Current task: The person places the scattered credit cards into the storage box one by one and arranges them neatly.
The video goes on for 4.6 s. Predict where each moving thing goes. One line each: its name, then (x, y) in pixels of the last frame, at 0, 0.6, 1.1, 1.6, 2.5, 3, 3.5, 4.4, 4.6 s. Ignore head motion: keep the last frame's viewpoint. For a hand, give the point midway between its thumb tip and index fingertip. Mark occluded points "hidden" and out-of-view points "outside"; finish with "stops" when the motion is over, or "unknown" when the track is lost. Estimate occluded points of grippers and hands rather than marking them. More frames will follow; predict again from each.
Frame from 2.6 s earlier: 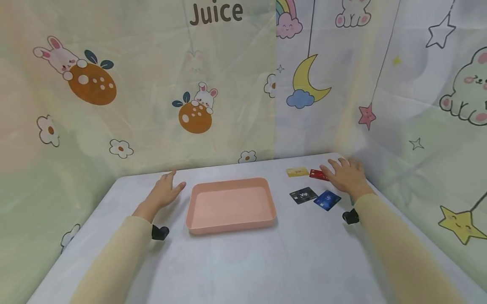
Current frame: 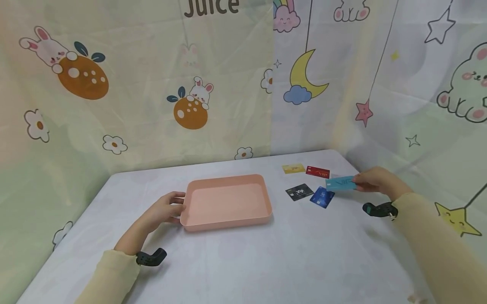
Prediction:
teal VIP card: hidden (319, 179) (304, 179) (279, 186) (236, 199) (222, 207) (216, 212) (206, 216) (206, 217)

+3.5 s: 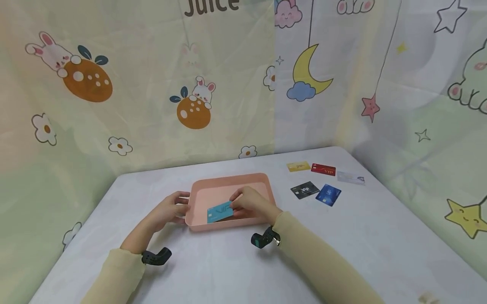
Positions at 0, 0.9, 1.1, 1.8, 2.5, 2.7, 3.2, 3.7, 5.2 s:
teal VIP card: (220, 212) (210, 216) stops
right hand: (231, 206) (223, 211) (223, 211) (226, 209) (233, 204) (236, 199) (248, 190) (258, 186) (291, 183)

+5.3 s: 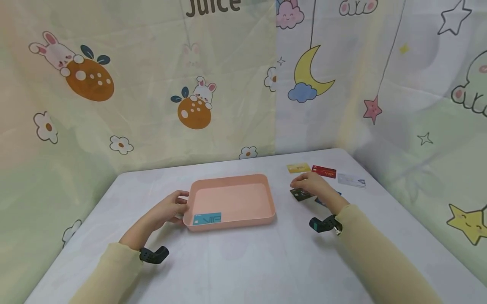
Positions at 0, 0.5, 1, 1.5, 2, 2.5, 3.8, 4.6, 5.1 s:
right hand: (294, 185) (307, 187) (319, 190) (333, 192) (333, 194) (329, 196) (332, 196) (334, 193) (330, 192)

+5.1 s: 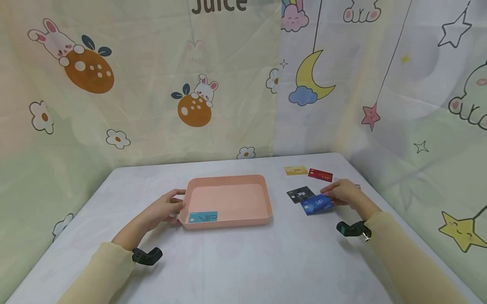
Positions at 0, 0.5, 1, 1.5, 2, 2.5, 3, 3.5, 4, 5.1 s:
dark blue VIP card: (317, 203) (313, 199) (301, 193) (287, 188) (272, 187) (261, 188) (246, 190) (235, 194) (226, 198) (210, 202)
right hand: (327, 195) (324, 191) (313, 186) (299, 182) (284, 180) (273, 182) (260, 183) (249, 188) (240, 191) (223, 194)

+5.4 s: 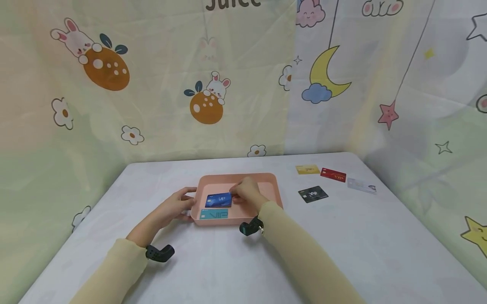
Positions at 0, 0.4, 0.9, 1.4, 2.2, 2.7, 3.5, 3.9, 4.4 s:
right hand: (232, 193) (236, 192) (240, 190) (244, 183) (263, 177) (279, 174) (301, 178) (307, 184) (317, 186)

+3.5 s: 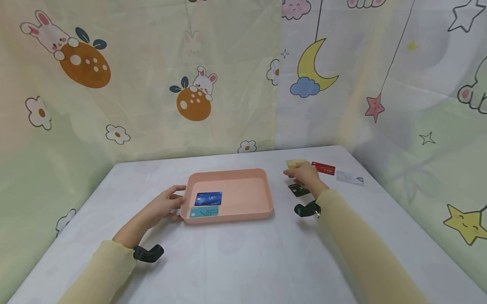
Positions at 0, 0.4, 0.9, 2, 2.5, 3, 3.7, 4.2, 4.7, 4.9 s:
black VIP card: (300, 189) (300, 189) (300, 189) (301, 191) (301, 189) (297, 188) (295, 186) (294, 185) (290, 179) (287, 177)
right hand: (291, 173) (296, 179) (307, 181) (300, 187) (306, 183) (307, 183) (307, 181) (306, 179) (304, 175) (302, 174)

